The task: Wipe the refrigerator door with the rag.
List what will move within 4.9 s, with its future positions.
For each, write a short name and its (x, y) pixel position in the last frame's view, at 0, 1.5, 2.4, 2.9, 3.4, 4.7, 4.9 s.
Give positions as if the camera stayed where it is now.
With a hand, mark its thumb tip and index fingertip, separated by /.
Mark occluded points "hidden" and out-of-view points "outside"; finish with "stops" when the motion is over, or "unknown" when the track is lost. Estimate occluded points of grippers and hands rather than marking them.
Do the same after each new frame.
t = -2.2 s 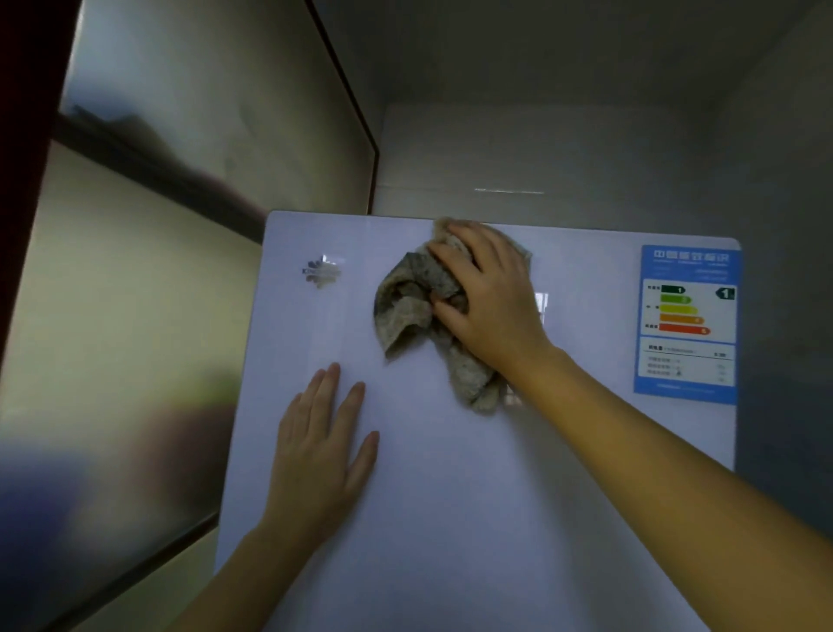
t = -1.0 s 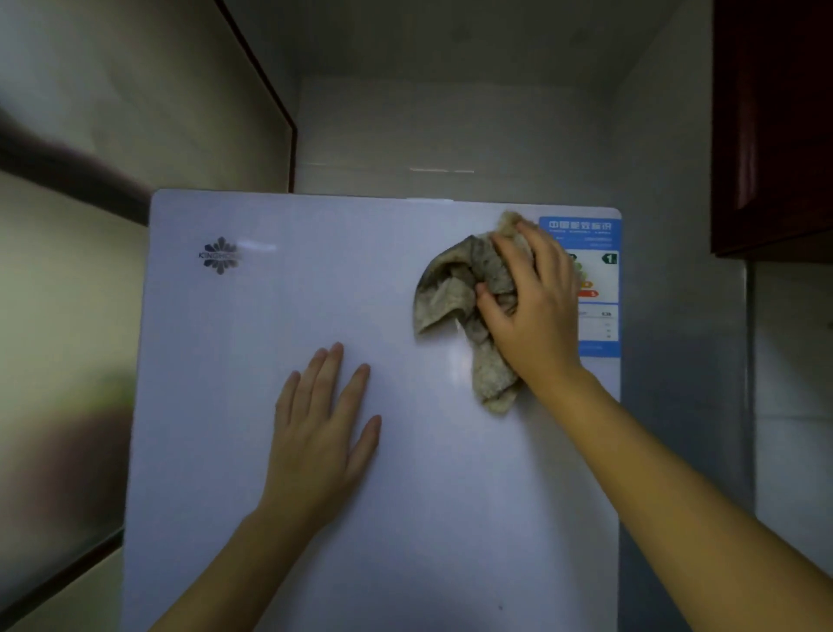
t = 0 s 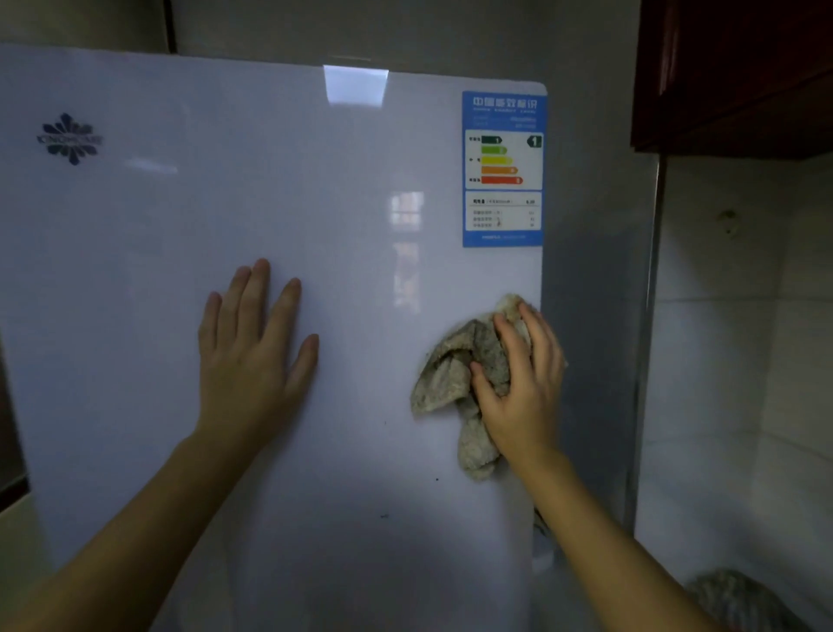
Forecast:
gray-beige rag: (482, 378) (407, 482) (475, 455) (368, 371) (461, 339) (242, 440) (230, 359)
left hand: (306, 333)/(283, 278) (238, 462)/(216, 410) (245, 457)/(222, 405) (168, 441)/(139, 389) (168, 437)/(141, 383) (125, 474)/(99, 427) (125, 476)/(99, 428)
right hand: (477, 355)/(500, 313) (395, 468)/(417, 423) (469, 430)/(495, 392) (345, 361)/(357, 312) (450, 318)/(473, 274) (218, 450)/(205, 400) (198, 351)/(199, 297)

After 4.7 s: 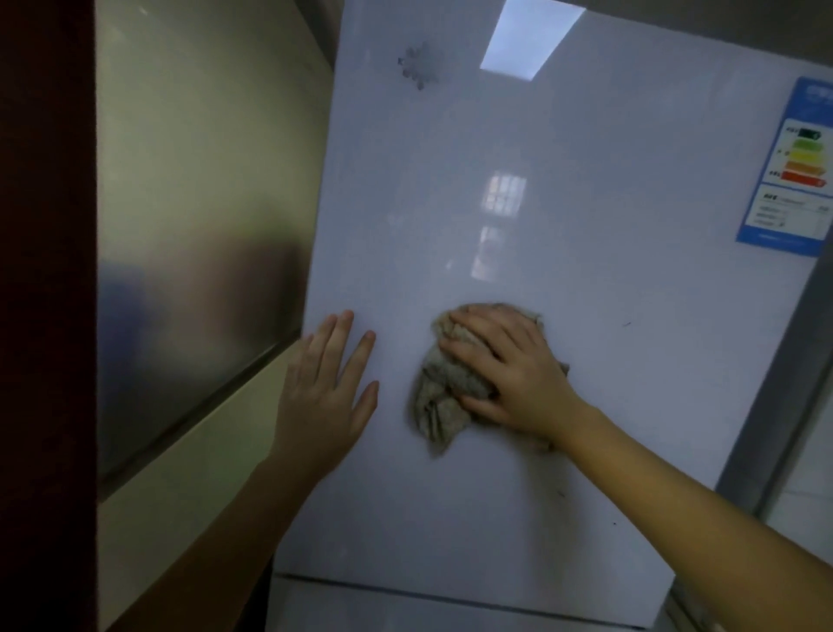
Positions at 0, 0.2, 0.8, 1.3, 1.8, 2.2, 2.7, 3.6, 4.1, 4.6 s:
gray-beige rag: (476, 373) (491, 298) (478, 339) (465, 378) (418, 255) (449, 407) (547, 359) (574, 405) (576, 420) (662, 396)
left hand: (370, 373)/(360, 329) (370, 376)/(360, 329) (370, 378)/(360, 332) (367, 381)/(359, 335) (348, 414)/(332, 372) (348, 416)/(333, 370) (389, 381)/(377, 337) (412, 385)/(400, 337) (431, 404)/(421, 356) (482, 409)/(471, 363)
right hand: (451, 376)/(450, 329) (466, 283)/(478, 235) (457, 333)/(456, 286) (439, 384)/(434, 321) (385, 248)/(395, 196) (424, 413)/(421, 363) (546, 335)/(549, 303) (582, 387)/(605, 347) (581, 402)/(592, 366) (672, 370)/(685, 336)

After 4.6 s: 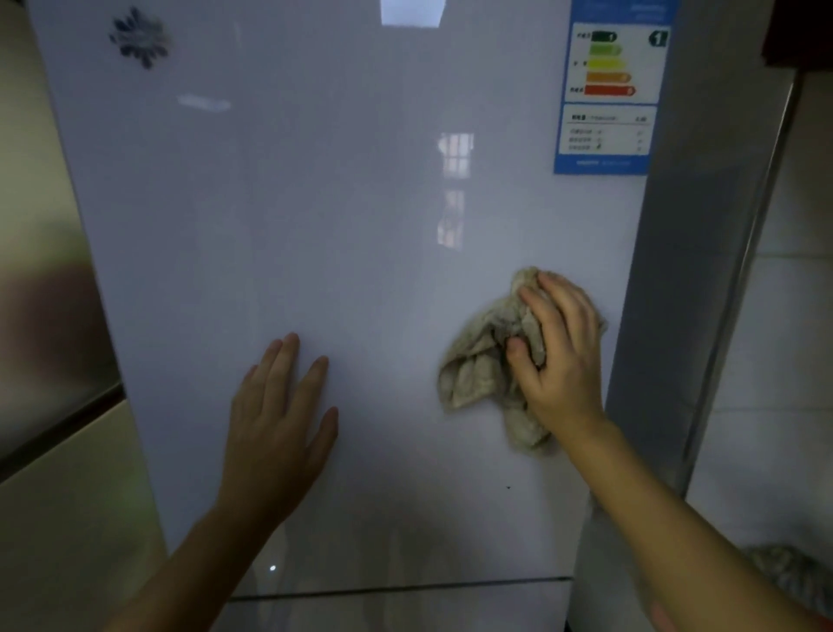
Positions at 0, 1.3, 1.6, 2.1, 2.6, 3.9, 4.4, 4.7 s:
gray-beige rag: (513, 354) (510, 459) (489, 488) (471, 528) (453, 516) (473, 575) (451, 586) (518, 582)
left hand: (326, 405)/(311, 359) (345, 455)/(328, 405) (326, 490)/(307, 445) (325, 537)/(307, 492) (308, 531)/(289, 486) (272, 609)/(254, 564) (277, 600)/(253, 563) (278, 605)/(252, 564)
right hand: (517, 326)/(529, 286) (519, 433)/(526, 390) (493, 462)/(501, 421) (481, 509)/(490, 469) (456, 491)/(458, 465) (463, 570)/(487, 531) (443, 581)/(455, 542) (513, 578)/(533, 541)

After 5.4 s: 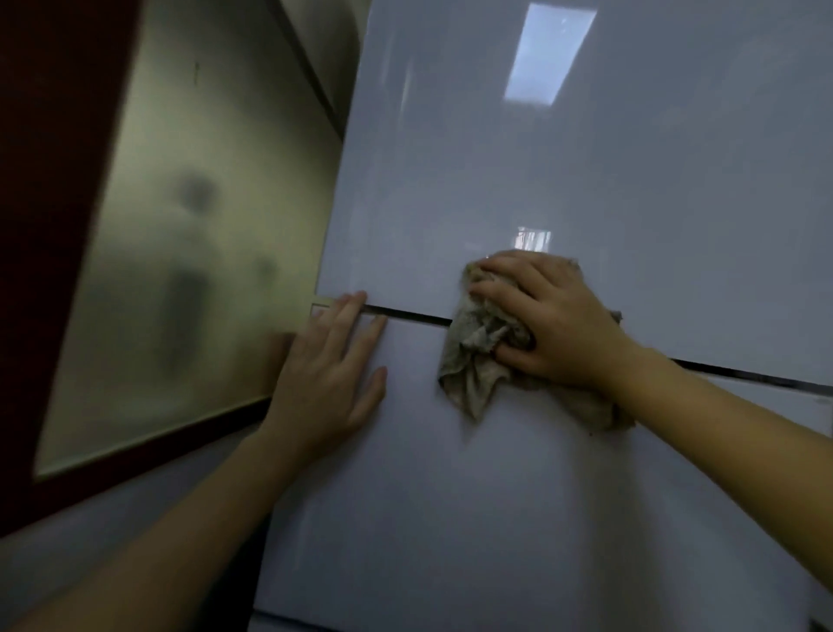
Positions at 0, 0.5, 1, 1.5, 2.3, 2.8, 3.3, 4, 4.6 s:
gray-beige rag: (510, 339) (497, 296) (487, 349) (449, 262) (440, 298) (447, 261) (466, 293) (484, 106) outside
left hand: (379, 361)/(371, 313) (380, 364)/(373, 313) (372, 376)/(364, 325) (363, 385)/(355, 332) (360, 384)/(354, 333) (362, 384)/(356, 334) (365, 384)/(356, 331) (382, 215)/(371, 185) (456, 2)/outside
right hand: (484, 336)/(480, 285) (475, 283)/(495, 246) (469, 350)/(477, 287) (435, 224)/(451, 196) (419, 281)/(420, 240) (433, 239)/(439, 198) (448, 276)/(441, 232) (473, 81)/(475, 39) outside

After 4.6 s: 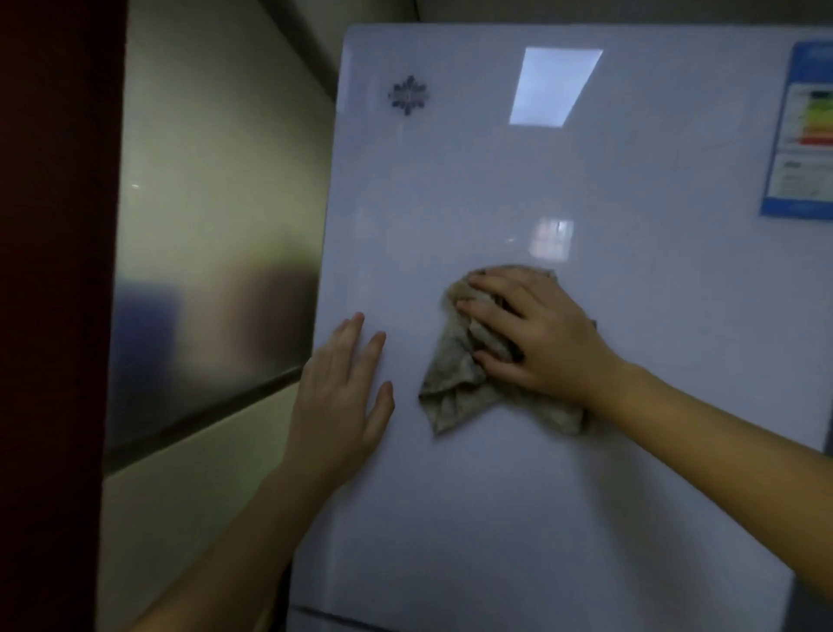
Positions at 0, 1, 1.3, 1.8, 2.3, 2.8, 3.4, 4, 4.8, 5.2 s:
gray-beige rag: (497, 352) (542, 235) (527, 441) (688, 310) (758, 408) (751, 508) (780, 360) (714, 625) (667, 339) (568, 318)
left hand: (383, 380)/(370, 334) (408, 295)/(397, 244) (423, 307)/(416, 256) (530, 317)/(526, 270) (589, 349)/(572, 294) (604, 378)/(590, 327) (600, 392)/(583, 341) (561, 447)/(543, 397) (504, 335)/(488, 289) (452, 303)/(437, 255)
right hand: (476, 341)/(469, 295) (538, 210)/(554, 160) (511, 439)/(497, 392) (691, 286)/(713, 234) (729, 395)/(719, 342) (726, 512)/(705, 461) (765, 348)/(777, 287) outside/(670, 589) (646, 314)/(651, 261) (544, 299)/(547, 245)

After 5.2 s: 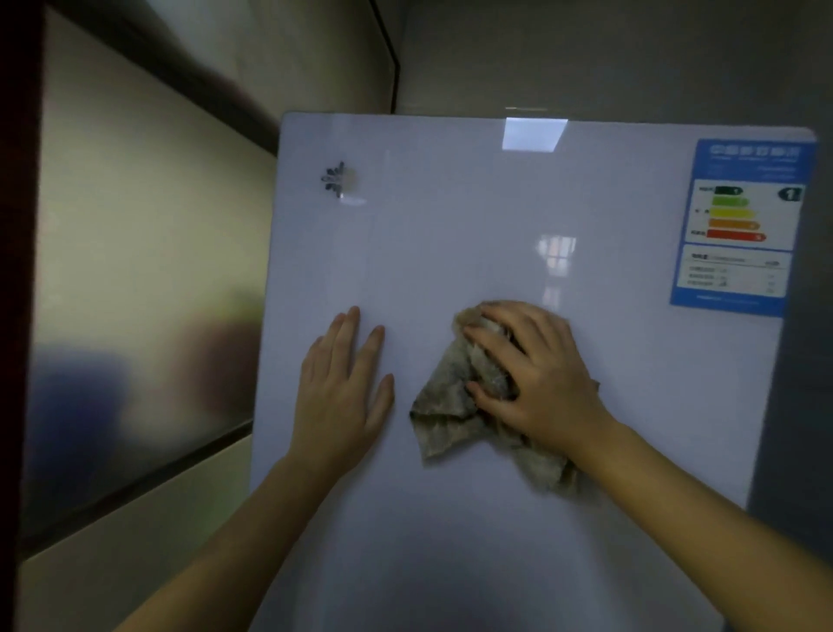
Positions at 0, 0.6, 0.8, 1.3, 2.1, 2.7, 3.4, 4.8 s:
gray-beige rag: (492, 396) (387, 340) (393, 344) (389, 326) (456, 386) (454, 376) (557, 408) (569, 422)
left hand: (385, 375)/(372, 327) (317, 355)/(311, 317) (314, 359)/(309, 318) (310, 364)/(302, 322) (352, 359)/(344, 314) (368, 356)/(355, 312) (459, 364)/(452, 320) (371, 406)/(356, 362)
right hand: (471, 375)/(475, 323) (373, 322)/(377, 273) (382, 328)/(385, 278) (382, 305)/(383, 257) (454, 362)/(462, 315) (452, 352)/(462, 305) (541, 388)/(542, 336) (546, 403)/(564, 346)

